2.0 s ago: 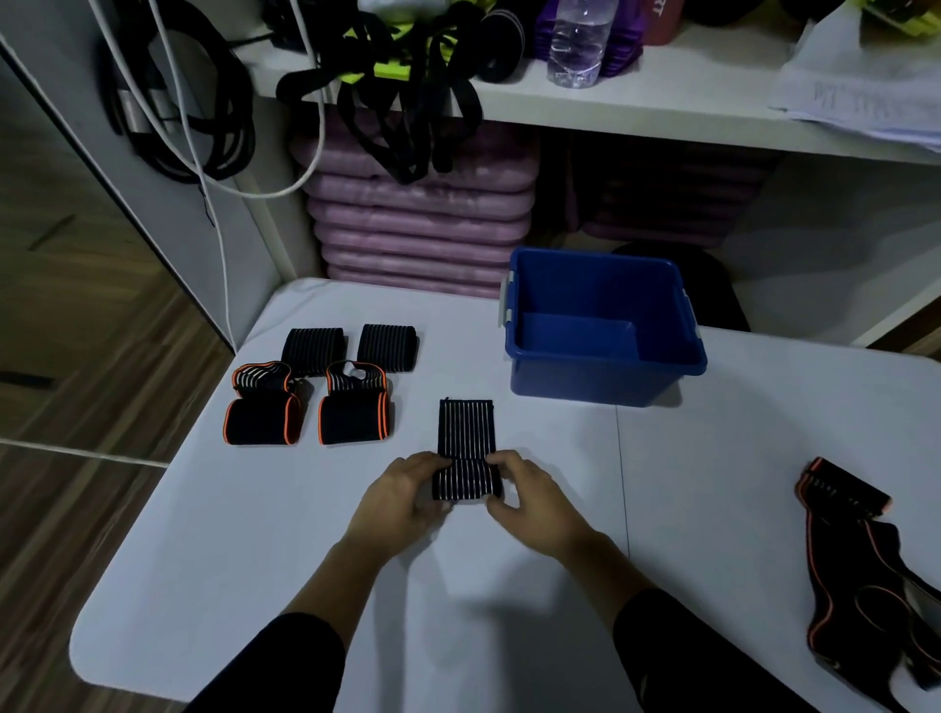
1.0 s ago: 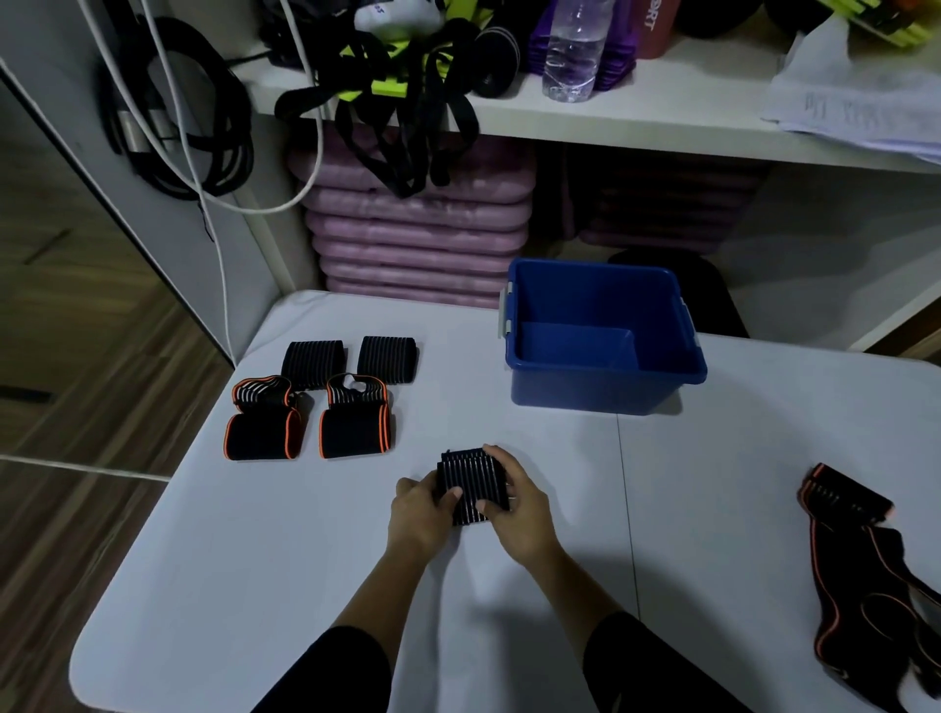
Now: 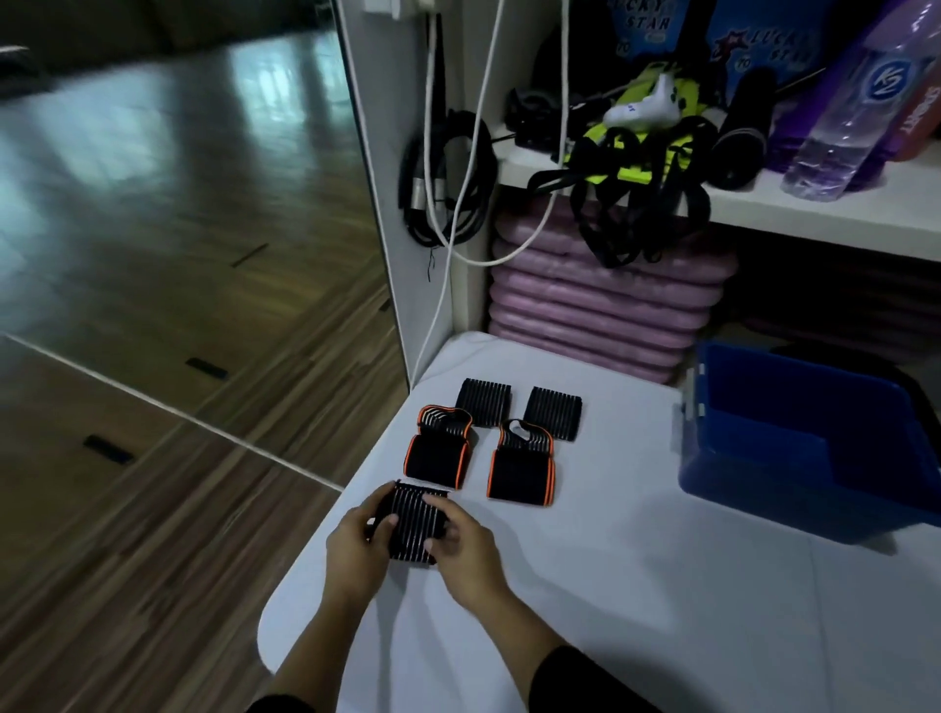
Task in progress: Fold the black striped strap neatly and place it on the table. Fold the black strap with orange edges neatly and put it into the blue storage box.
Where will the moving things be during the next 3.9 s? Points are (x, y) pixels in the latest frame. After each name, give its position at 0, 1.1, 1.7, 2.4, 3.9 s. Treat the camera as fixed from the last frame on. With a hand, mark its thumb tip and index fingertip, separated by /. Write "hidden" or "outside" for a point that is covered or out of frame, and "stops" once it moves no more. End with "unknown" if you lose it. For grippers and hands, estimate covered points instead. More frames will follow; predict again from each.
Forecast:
left hand: (390, 515)/(396, 482) (668, 590)/(683, 578) outside outside outside
right hand: (435, 548)/(424, 502) (735, 623)/(746, 592) outside outside outside

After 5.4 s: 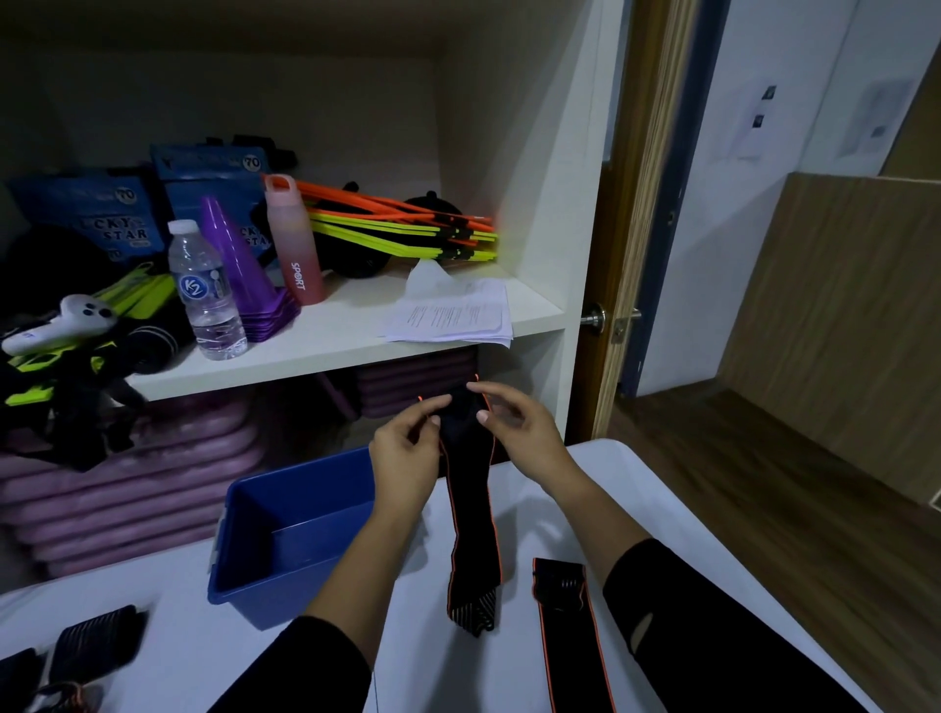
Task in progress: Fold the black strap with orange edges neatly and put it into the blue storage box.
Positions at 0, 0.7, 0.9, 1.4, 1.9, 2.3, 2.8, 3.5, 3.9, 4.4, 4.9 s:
black strap with orange edges: (470, 500) (456, 395) (459, 448) (456, 627) outside outside (465, 675) stops
black strap with orange edges: (570, 647) (570, 647) (570, 647) (570, 647) (570, 647) (570, 647) (582, 679) (562, 615) (515, 535) (448, 424) (449, 640)
left hand: (434, 420)/(452, 399) (443, 379)/(446, 347) (449, 454)/(454, 426) (440, 689)/(449, 641) outside outside outside (533, 656)/(538, 603) (497, 522)/(498, 468) (441, 406)/(429, 361) (431, 689)/(436, 612)
right hand: (480, 414)/(467, 386) (473, 364)/(465, 338) (481, 443)/(472, 421) (482, 666)/(472, 630) outside outside outside (574, 646)/(568, 590) (535, 509)/(532, 463) (469, 395)/(475, 358) (480, 680)/(476, 614)

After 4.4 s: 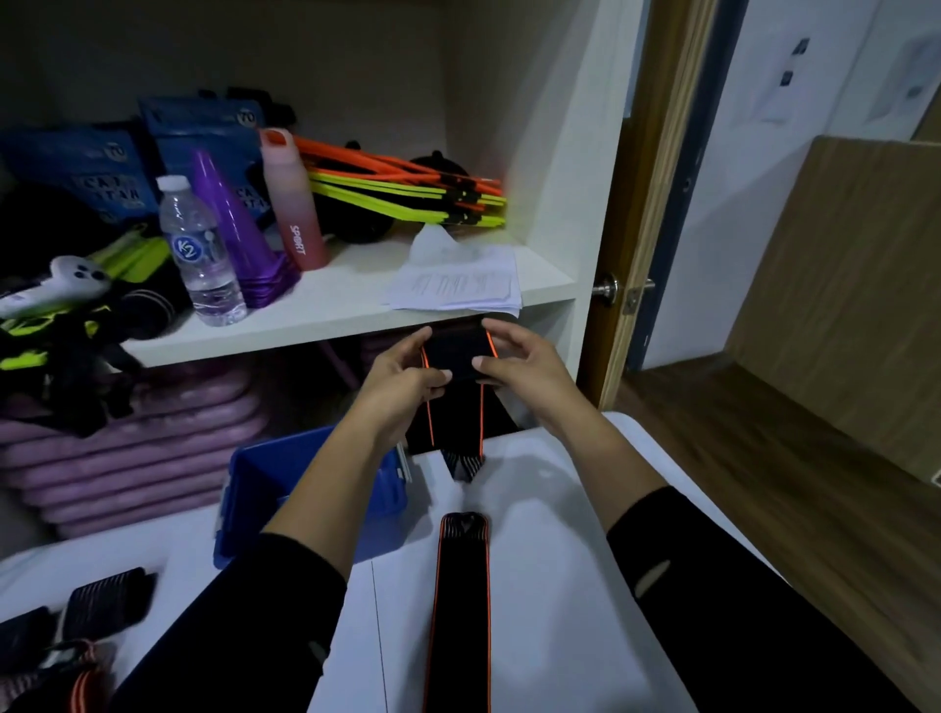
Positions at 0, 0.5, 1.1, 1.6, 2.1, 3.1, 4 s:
black strap with orange edges: (460, 617) (460, 617) (460, 617) (460, 617) (447, 665) (446, 686) outside
black strap with orange edges: (456, 394) (466, 595) (469, 657) (466, 663) (464, 692) (459, 664) (461, 654)
left hand: (449, 375)/(435, 329) (436, 655)/(441, 582) outside outside/(426, 695) (456, 590)/(444, 545) outside/(432, 699) outside
right hand: (478, 365)/(484, 326) (485, 647)/(481, 584) outside outside/(501, 672) (472, 582)/(486, 550) outside/(491, 705) outside

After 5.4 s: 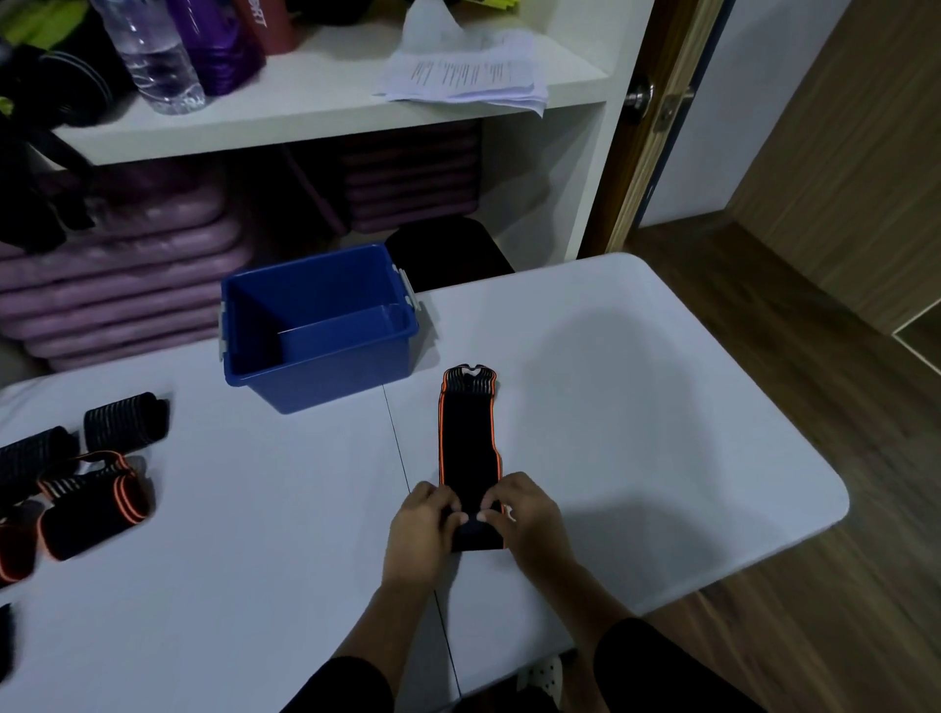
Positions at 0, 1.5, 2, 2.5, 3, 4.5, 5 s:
black strap with orange edges: (469, 463) (471, 455) (470, 445) (471, 443) (453, 391) (284, 359) (289, 359)
black strap with orange edges: (469, 460) (470, 457) (468, 447) (469, 446) (451, 393) (286, 361) (290, 360)
left hand: (459, 513)/(456, 507) (461, 469)/(446, 464) (460, 472)/(451, 450) (459, 463)/(458, 435) (439, 417)/(434, 383) (239, 339)/(236, 313) (238, 336)/(234, 312)
right hand: (482, 512)/(483, 508) (491, 462)/(501, 458) (488, 461)/(481, 431) (482, 460)/(465, 429) (472, 408)/(460, 367) (315, 364)/(304, 348) (318, 367)/(297, 355)

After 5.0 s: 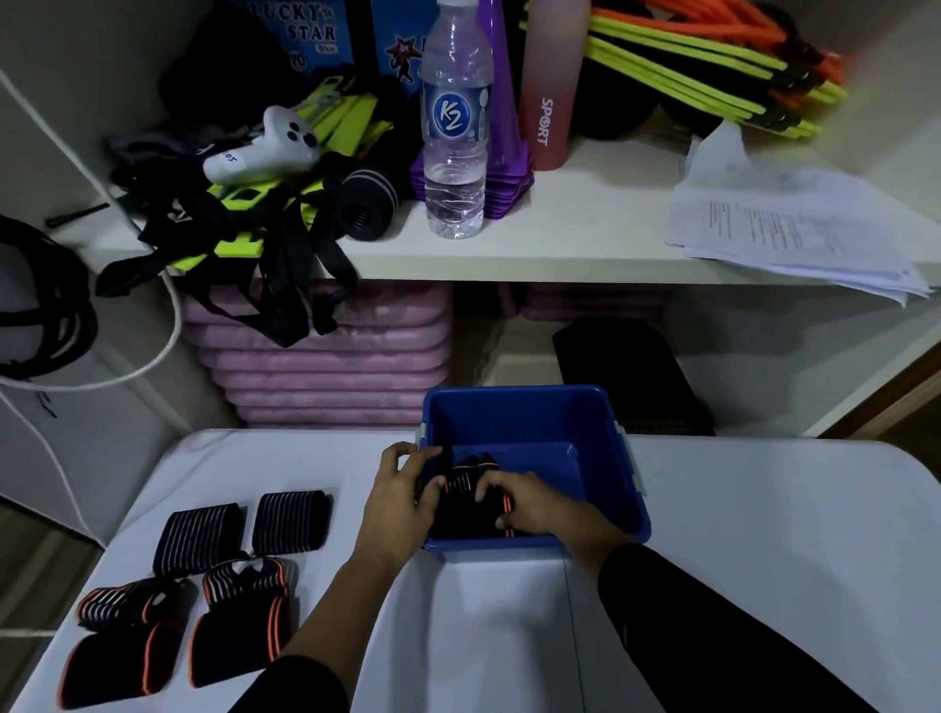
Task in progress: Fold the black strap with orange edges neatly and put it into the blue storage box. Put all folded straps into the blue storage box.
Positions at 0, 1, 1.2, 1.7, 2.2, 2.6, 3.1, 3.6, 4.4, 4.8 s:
folded black strap with orange edges: (240, 625) (245, 622) (247, 618) (247, 624) (344, 511) (533, 465) (550, 496) (540, 504) (534, 510) (534, 510)
left hand: (435, 476)/(437, 444) (218, 633)/(229, 606) (206, 647)/(212, 613) (222, 653)/(230, 606) (328, 540)/(323, 493) (475, 480)/(471, 436) (458, 497)/(450, 451) (458, 499)/(454, 454) (350, 611)/(367, 593) outside
right hand: (499, 521)/(479, 498) (276, 652)/(267, 611) (248, 664)/(253, 599) (253, 656)/(225, 608) (350, 537)/(338, 498) (547, 478)/(537, 450) (565, 502)/(553, 484) (562, 516)/(548, 501) (444, 576)/(443, 560) outside

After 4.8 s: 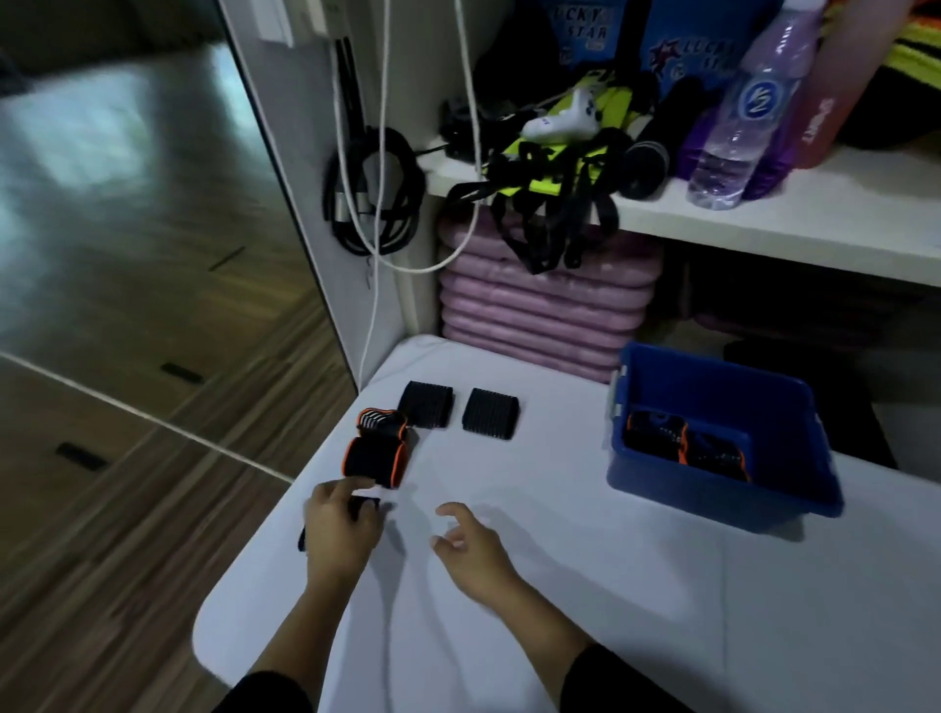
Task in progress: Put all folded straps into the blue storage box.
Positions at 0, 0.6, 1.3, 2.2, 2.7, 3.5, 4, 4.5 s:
black strap with white stripes: (347, 519) (358, 528) (395, 532) (716, 401) (654, 407) stops
left hand: (363, 507)/(371, 485) (327, 529)/(340, 493) (379, 534)/(385, 498) (651, 392)/(659, 362) (632, 400)/(632, 366) (634, 394)/(636, 366) (508, 393)/(514, 378) (483, 414)/(486, 390)
right hand: (431, 536)/(433, 515) (342, 539)/(351, 491) (395, 538)/(390, 492) (729, 408)/(737, 372) (663, 410)/(665, 380) (667, 412)/(674, 384) (573, 371)/(564, 350) (500, 423)/(509, 388)

